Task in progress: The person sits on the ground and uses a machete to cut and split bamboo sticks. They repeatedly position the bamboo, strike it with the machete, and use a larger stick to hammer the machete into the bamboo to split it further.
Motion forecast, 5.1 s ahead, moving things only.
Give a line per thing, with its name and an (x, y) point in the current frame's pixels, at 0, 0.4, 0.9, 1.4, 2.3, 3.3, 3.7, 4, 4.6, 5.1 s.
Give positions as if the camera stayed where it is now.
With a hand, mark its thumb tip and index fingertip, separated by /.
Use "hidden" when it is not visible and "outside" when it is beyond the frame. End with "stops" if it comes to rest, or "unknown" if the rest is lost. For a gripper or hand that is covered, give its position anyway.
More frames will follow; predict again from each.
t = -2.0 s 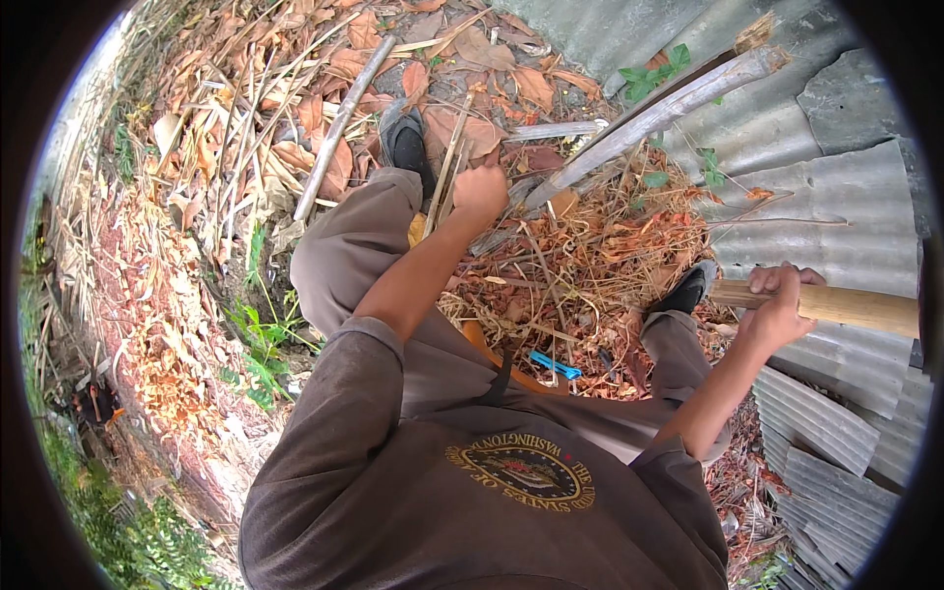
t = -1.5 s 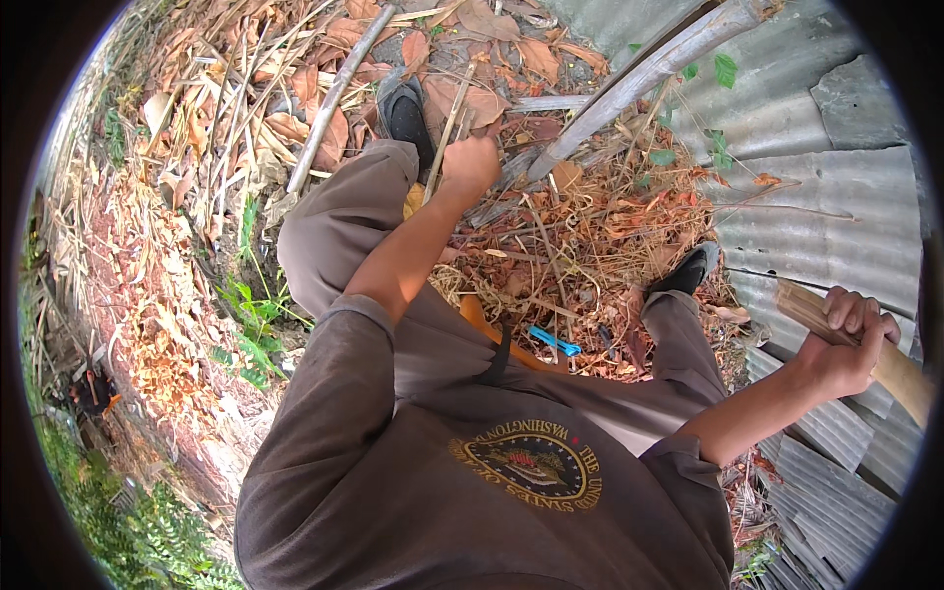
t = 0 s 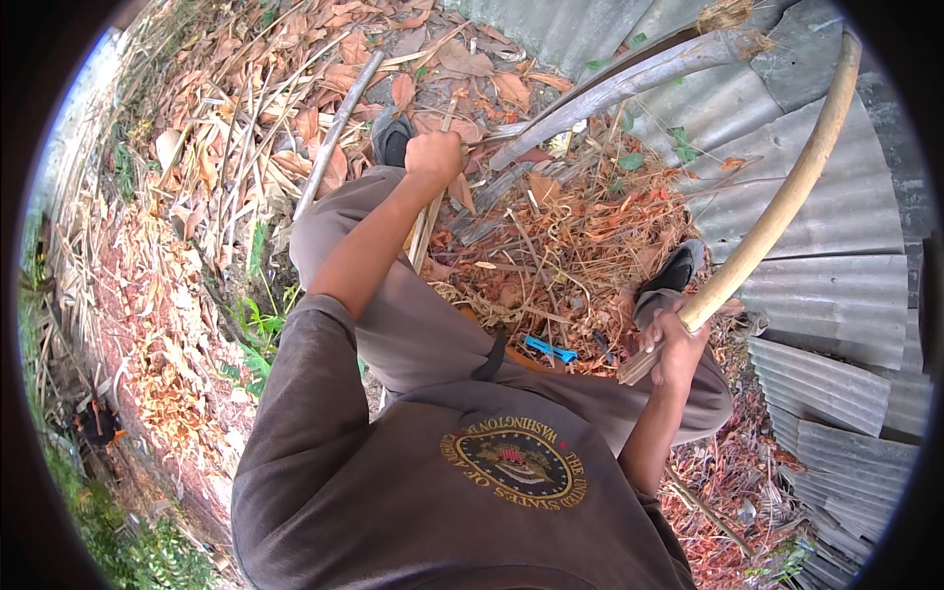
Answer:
thick yellowish wooden stick: (777, 218) (758, 200) (730, 167) (802, 129) (795, 114) (850, 219) (715, 143) (650, 133) (743, 168) (625, 103)
machete with dark blade: (485, 143) (492, 157) (486, 172) (487, 164) (494, 163) (498, 164) (503, 164) (511, 165) stops
grey split bamboo pole: (612, 88) (595, 96) (553, 94) (544, 84) (565, 85) (572, 107) (591, 107) (595, 113) (607, 107) (597, 106)
left hand: (452, 152)/(446, 148) (461, 176)/(456, 170) (454, 186)/(451, 187) (455, 174)/(451, 172) (465, 171)/(460, 173) (468, 172)/(467, 171) (474, 166)/(472, 169) (479, 179)/(475, 170) (481, 175)/(484, 173) (499, 159)/(494, 158)
right hand: (661, 315)/(674, 310) (642, 321)/(653, 316) (642, 267)/(646, 271) (733, 166)/(737, 165) (738, 162)/(740, 163) (704, 199)/(692, 191) (648, 239)/(653, 235) (571, 259)/(579, 260) (585, 197)/(594, 192) (558, 223)/(563, 221)

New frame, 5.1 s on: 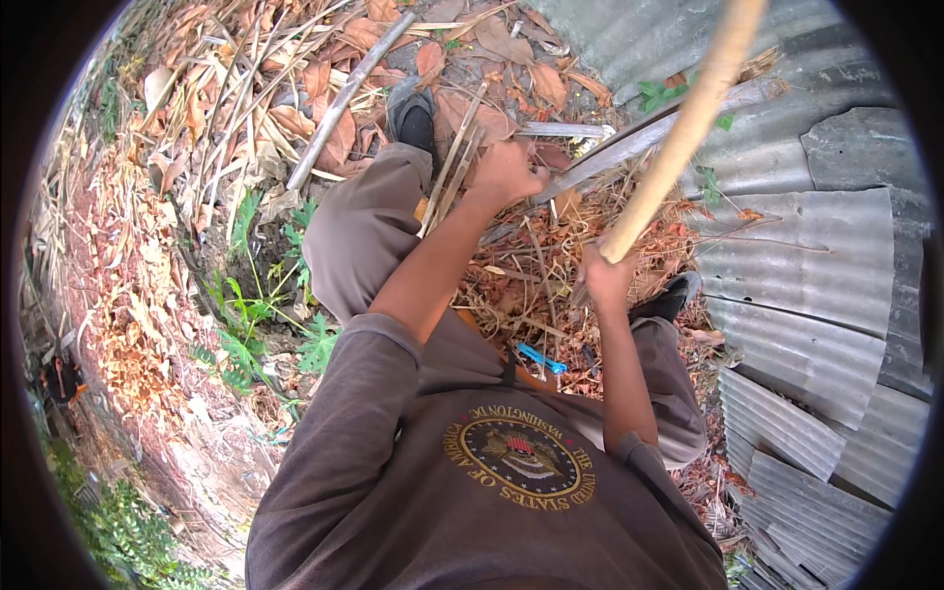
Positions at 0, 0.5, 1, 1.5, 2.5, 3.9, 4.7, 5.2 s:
thick yellowish wooden stick: (681, 145) (575, 176) (794, 240) (801, 204) (813, 305) (573, 234) (571, 233) (572, 202)
machete with dark blade: (549, 171) (544, 176) (537, 175) (532, 158) (535, 164) (527, 165) (526, 163) (524, 154)
grey split bamboo pole: (649, 136) (658, 139) (644, 132) (654, 139) (652, 139) (650, 129) (646, 125) (635, 105)
left hand: (534, 165)/(527, 161) (539, 218)/(518, 205) (514, 204)/(505, 197) (507, 178)/(503, 171) (504, 169)/(504, 158) (495, 168)/(487, 159) stops
right hand: (585, 248)/(590, 246) (583, 282)/(585, 288) (671, 214)/(679, 212) (652, 202)/(667, 200) (688, 265)/(703, 273) (598, 313)/(567, 323) (575, 362)/(580, 360) (580, 340)/(584, 337)

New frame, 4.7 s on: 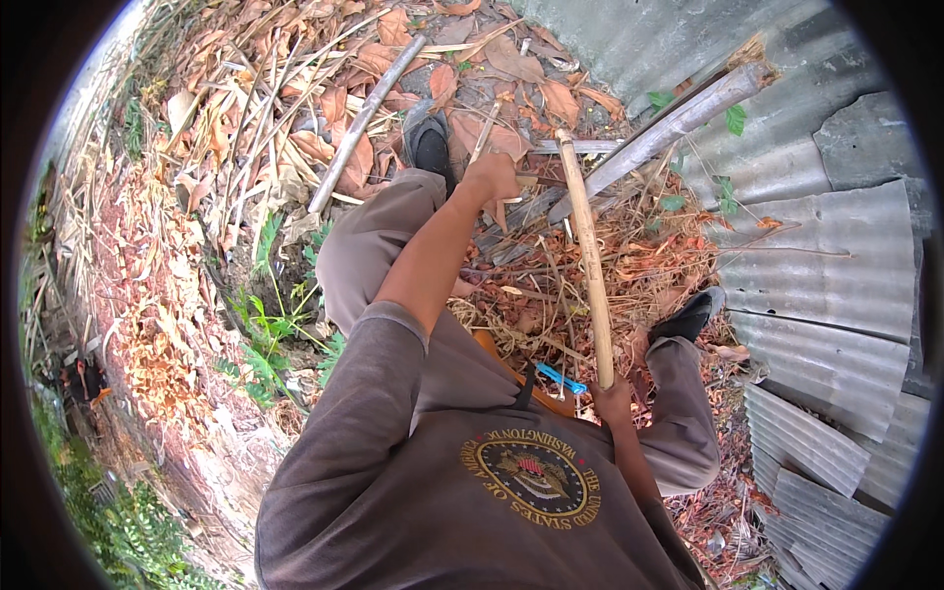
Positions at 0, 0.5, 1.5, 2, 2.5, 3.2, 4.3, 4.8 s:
thick yellowish wooden stick: (588, 251) (587, 220) (605, 241) (581, 266) (579, 271) (570, 237) (594, 237) (666, 288)
grey split bamboo pole: (658, 136) (646, 117) (643, 120) (647, 127) (628, 128) (633, 129) (605, 143) (590, 144)
left hand: (506, 187)/(501, 177) (511, 182)/(499, 172) (514, 184)/(504, 174) (509, 186)/(499, 176) (507, 187)/(497, 179) (504, 188)/(496, 182) (507, 181)/(487, 172) (497, 175)/(483, 165)
right hand: (592, 382)/(599, 380) (597, 359)/(601, 357) (599, 380)/(605, 373) (591, 391)/(596, 387) (582, 391)/(583, 385) (571, 236)/(562, 246) (590, 237)/(583, 249) (667, 275)/(655, 276)

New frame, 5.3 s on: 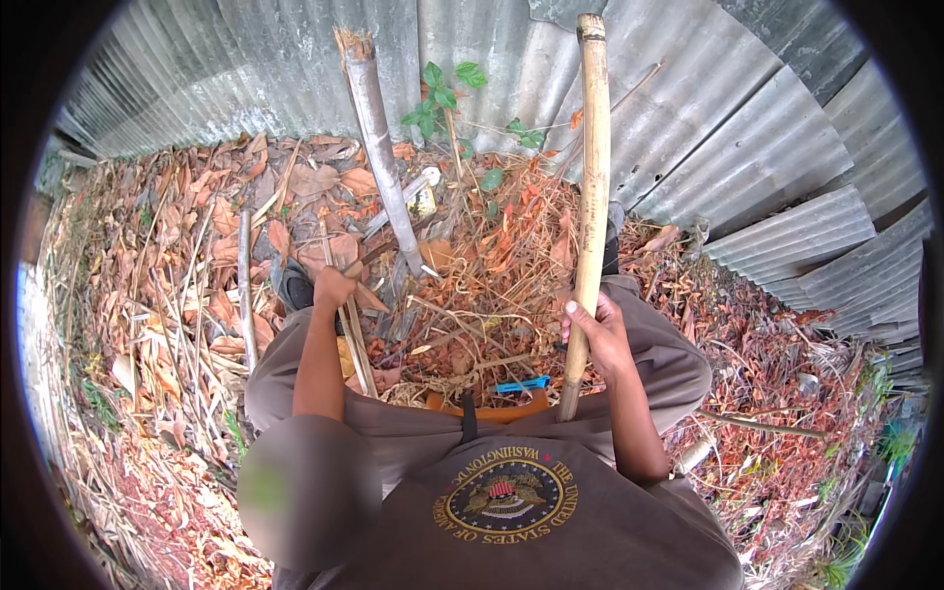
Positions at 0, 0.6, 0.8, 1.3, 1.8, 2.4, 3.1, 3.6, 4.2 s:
thick yellowish wooden stick: (596, 199) (496, 256) (519, 191) (505, 215) (775, 240) hidden hidden hidden hidden
machete with dark blade: (376, 254) (373, 255) (368, 258) (362, 258) (395, 276) (427, 273) (411, 269) (418, 279) hidden
grey split bamboo pole: (381, 155) (373, 165) (353, 171) (345, 177) (401, 159) (400, 151) (394, 151) (377, 174) (368, 187)
left hand: (353, 279)/(340, 280) (345, 282)/(336, 281) (338, 289)/(329, 287) (334, 287)/(325, 287) (389, 285)/(382, 291) (447, 281)/(452, 293) (437, 309)/(413, 289) (385, 109)/(359, 107) (387, 158)/(371, 148)
right hand: (567, 304)/(567, 297) (536, 372)/(538, 364) (539, 327)/(549, 321) (531, 350)/(531, 344) (731, 358)/(739, 359) (647, 419)/(652, 424) (421, 278)/(421, 292) (414, 297)/(430, 294) (419, 297)/(434, 285)

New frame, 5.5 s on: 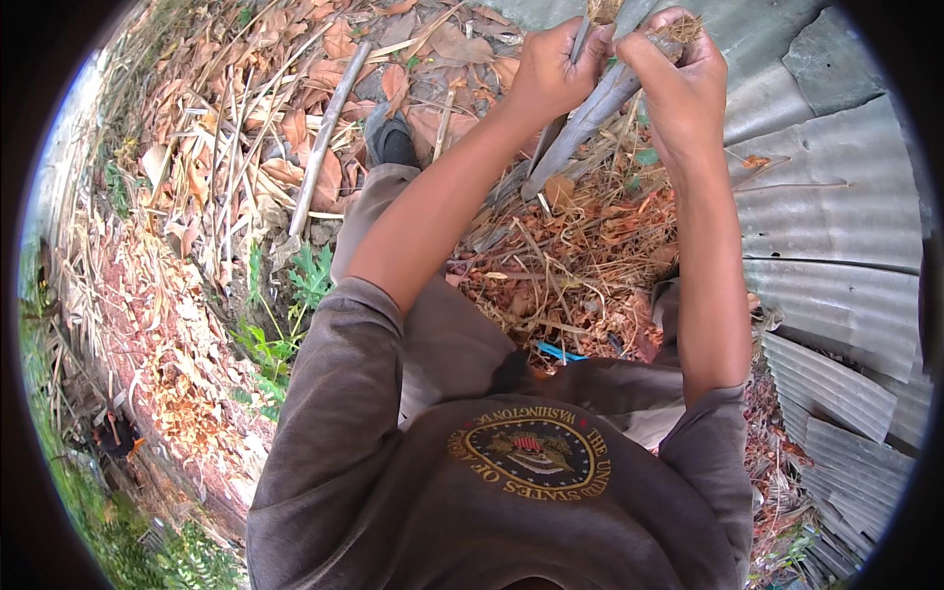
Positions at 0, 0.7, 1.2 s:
grey split bamboo pole: (593, 111) (609, 119) (610, 125)
left hand: (624, 43)/(603, 42) (660, 22)/(664, 23) (667, 25)/(669, 29)
right hand: (628, 41)/(650, 34) (683, 27)/(695, 22) (693, 34)/(709, 36)

